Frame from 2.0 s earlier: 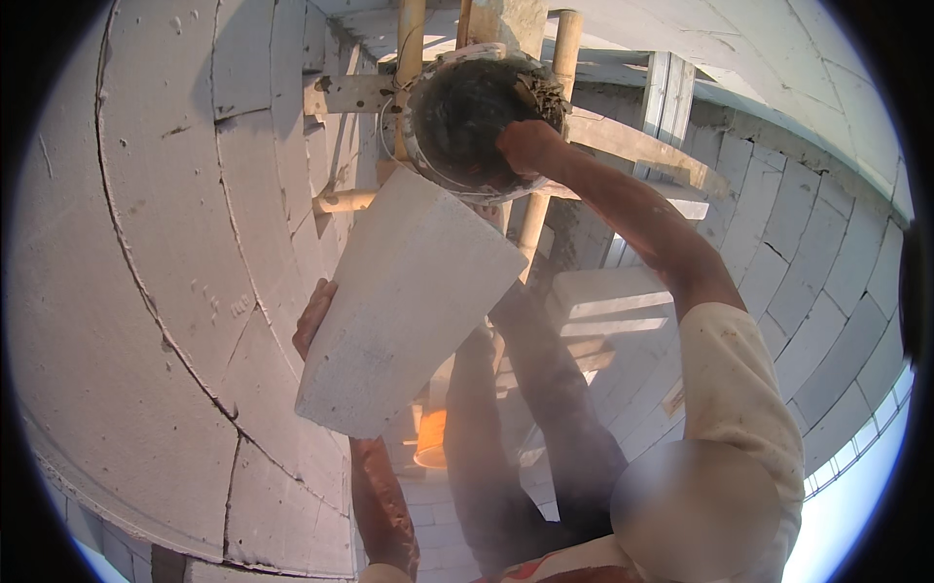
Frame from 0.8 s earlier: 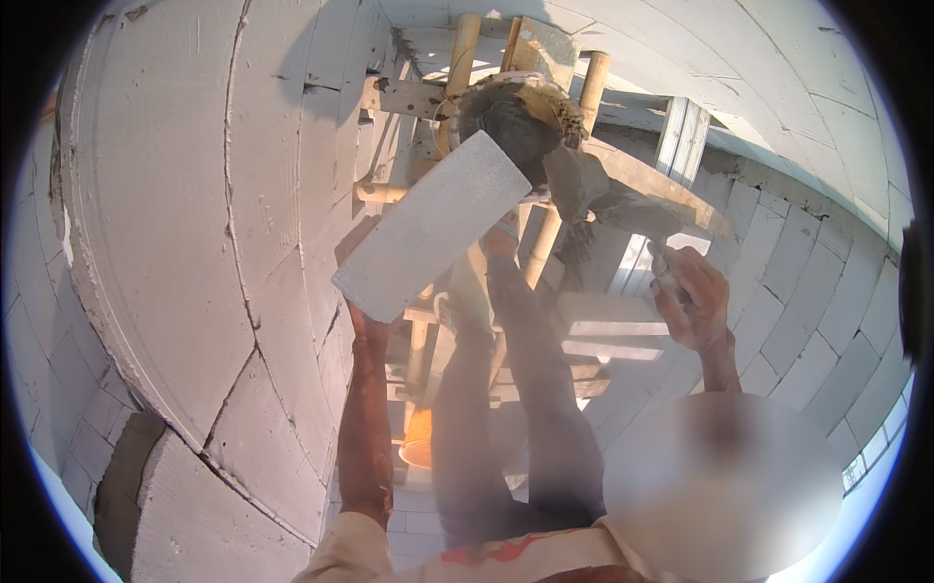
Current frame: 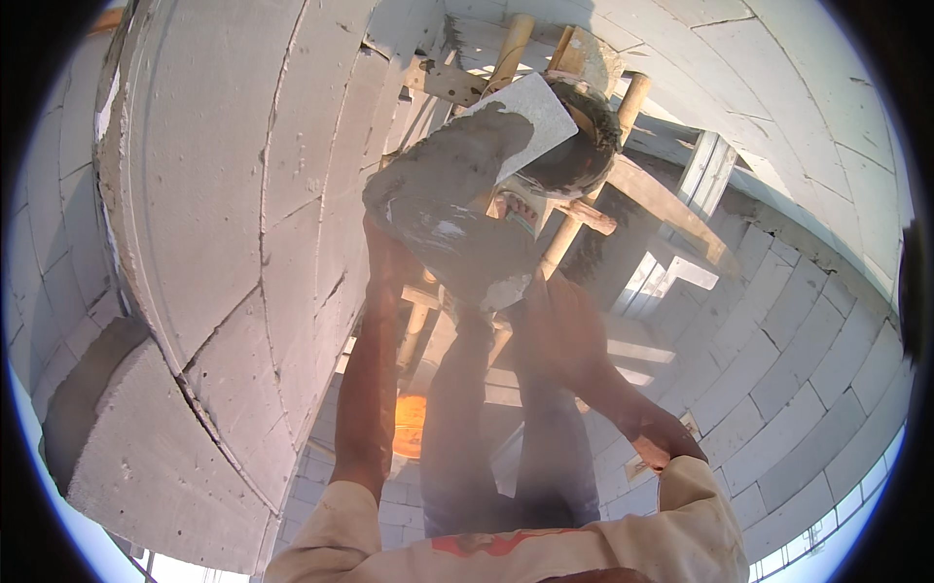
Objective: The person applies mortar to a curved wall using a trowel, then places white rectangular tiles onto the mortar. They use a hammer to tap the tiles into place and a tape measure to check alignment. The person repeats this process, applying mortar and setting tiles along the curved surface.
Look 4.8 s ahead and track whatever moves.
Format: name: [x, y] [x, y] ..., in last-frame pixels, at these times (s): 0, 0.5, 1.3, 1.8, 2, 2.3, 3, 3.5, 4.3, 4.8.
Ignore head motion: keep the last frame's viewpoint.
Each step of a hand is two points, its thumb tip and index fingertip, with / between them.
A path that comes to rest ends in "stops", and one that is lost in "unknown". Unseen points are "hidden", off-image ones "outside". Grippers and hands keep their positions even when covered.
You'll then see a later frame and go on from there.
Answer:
white concrete block: [470, 154] [454, 158] [447, 154] [493, 127] [494, 121] [482, 111] [507, 257] [634, 500] [358, 533] hidden
metal mortar trowel: [485, 265] [578, 171] [478, 121] [600, 216] [585, 180] [551, 162] hidden hidden hidden hidden
left hand: [435, 215]/[415, 190] [452, 217]/[435, 183] [468, 195]/[436, 147] [466, 181]/[422, 140] [461, 184]/[419, 137] [457, 180]/[417, 129] [483, 346]/[386, 298] [574, 550]/[484, 464] outside/[320, 564] unknown
right hand: [538, 312]/[541, 271] [634, 240]/[623, 194] [620, 118]/[567, 92] [682, 266]/[661, 238] [607, 226]/[605, 212] [570, 198]/[575, 173] [417, 389]/[394, 361] [438, 448]/[393, 425] [411, 575]/[296, 565] unknown

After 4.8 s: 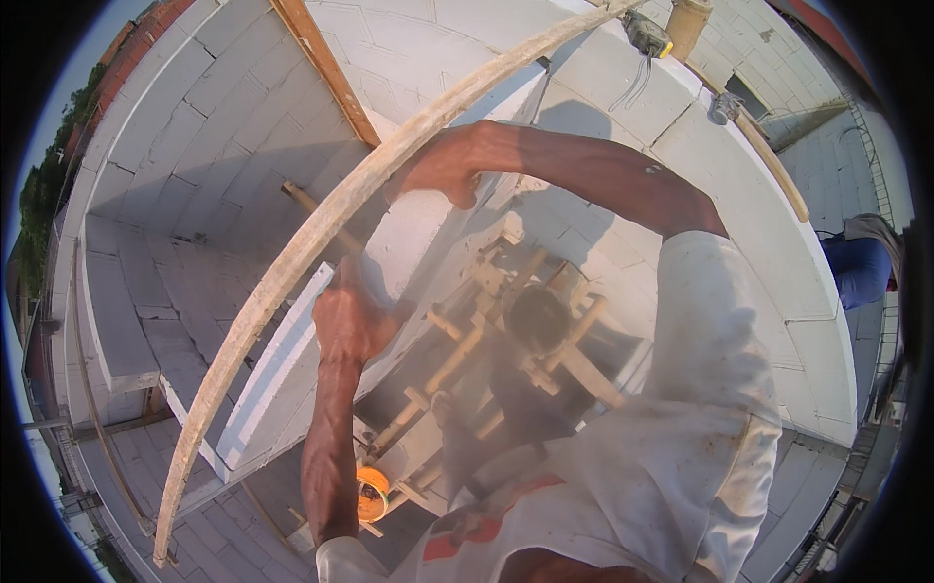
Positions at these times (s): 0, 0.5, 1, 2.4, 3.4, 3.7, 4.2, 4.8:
white concrete block: [435, 197] [419, 210] [437, 198] [446, 181] [467, 170] [455, 160] [437, 152] [439, 167]
left hand: [410, 309]/[360, 254] [411, 263]/[376, 201] [419, 244]/[394, 202] [418, 257]/[383, 207] [413, 267]/[381, 217] [390, 271]/[350, 216] [373, 230]/[341, 166] [383, 228]/[360, 197]
right hand: [469, 189]/[403, 194] [498, 164]/[440, 138] [507, 146]/[439, 127] [489, 165]/[417, 167] [492, 190]/[489, 195] [493, 167]/[494, 163] [496, 126]/[498, 126] [481, 150]/[491, 156]

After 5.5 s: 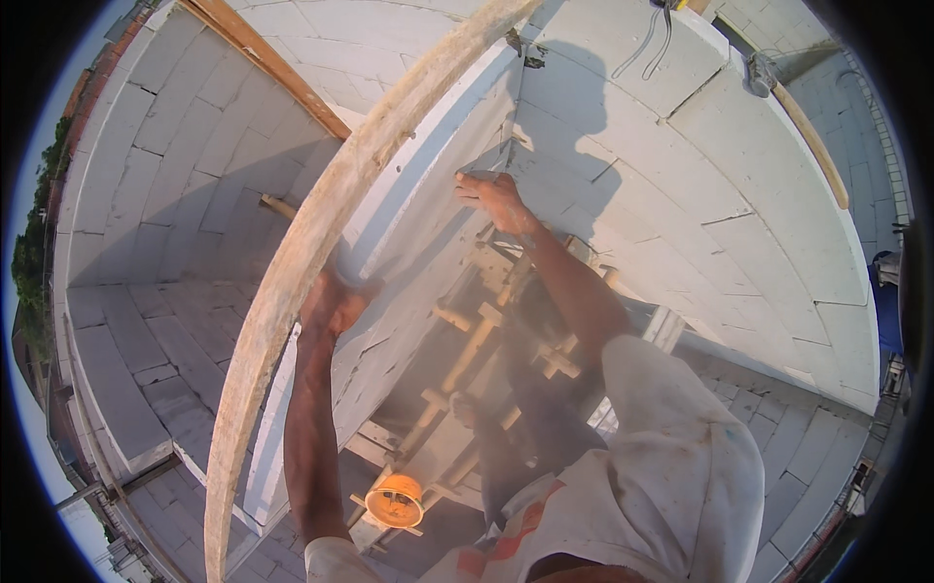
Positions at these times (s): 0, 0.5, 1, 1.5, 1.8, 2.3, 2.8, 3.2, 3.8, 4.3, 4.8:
white concrete block: [426, 178] [458, 164] [424, 208] [411, 220] [408, 231] [411, 251] [406, 249] [407, 229] [411, 225] [411, 230] [428, 197]
claw hammer with wooden handle: [803, 125] [803, 125] [801, 124] [797, 118] [694, 306] [432, 366] [400, 360] [423, 367] [358, 325] [379, 305] [420, 237]
left hand: [382, 288]/[335, 235] [389, 288]/[342, 231] [352, 318]/[307, 283] [354, 322]/[309, 286] [353, 323]/[310, 287] [353, 319]/[312, 284] [352, 316]/[313, 284] [354, 321]/[313, 285] [354, 317]/[316, 285] [355, 320]/[315, 284] [378, 299]/[321, 248]
right hand: [459, 172]/[460, 177] [511, 292]/[511, 285] [805, 170]/[827, 151] [806, 147]/[825, 149] [673, 305]/[683, 302] [412, 362]/[410, 366] [381, 361]/[377, 362] [415, 382]/[421, 377] [414, 339]/[374, 301] [428, 327]/[385, 285] [458, 274]/[433, 216]

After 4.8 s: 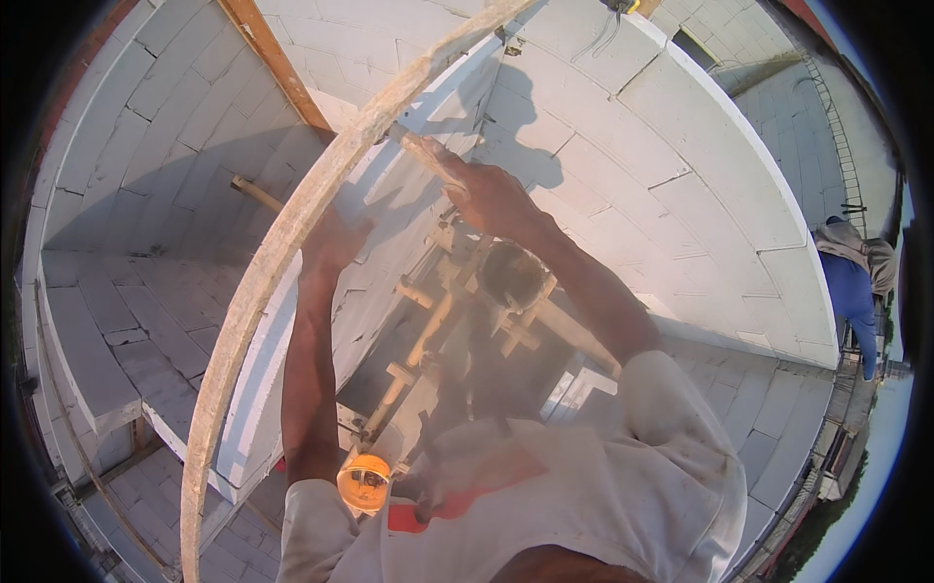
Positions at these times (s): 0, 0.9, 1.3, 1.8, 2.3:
white concrete block: [423, 138] [439, 114] [431, 115] [408, 149] [378, 205]
claw hammer with wooden handle: [426, 153] [518, 47] [504, 65] [462, 95] [405, 167]
left hand: [373, 224]/[324, 179] [377, 184]/[360, 158] [377, 176]/[361, 148] [350, 187]/[319, 159] [301, 217]/[279, 219]
right hand: [450, 192]/[434, 143] [523, 80]/[522, 52] [521, 94]/[520, 69] [479, 140]/[483, 99] [433, 212]/[424, 168]

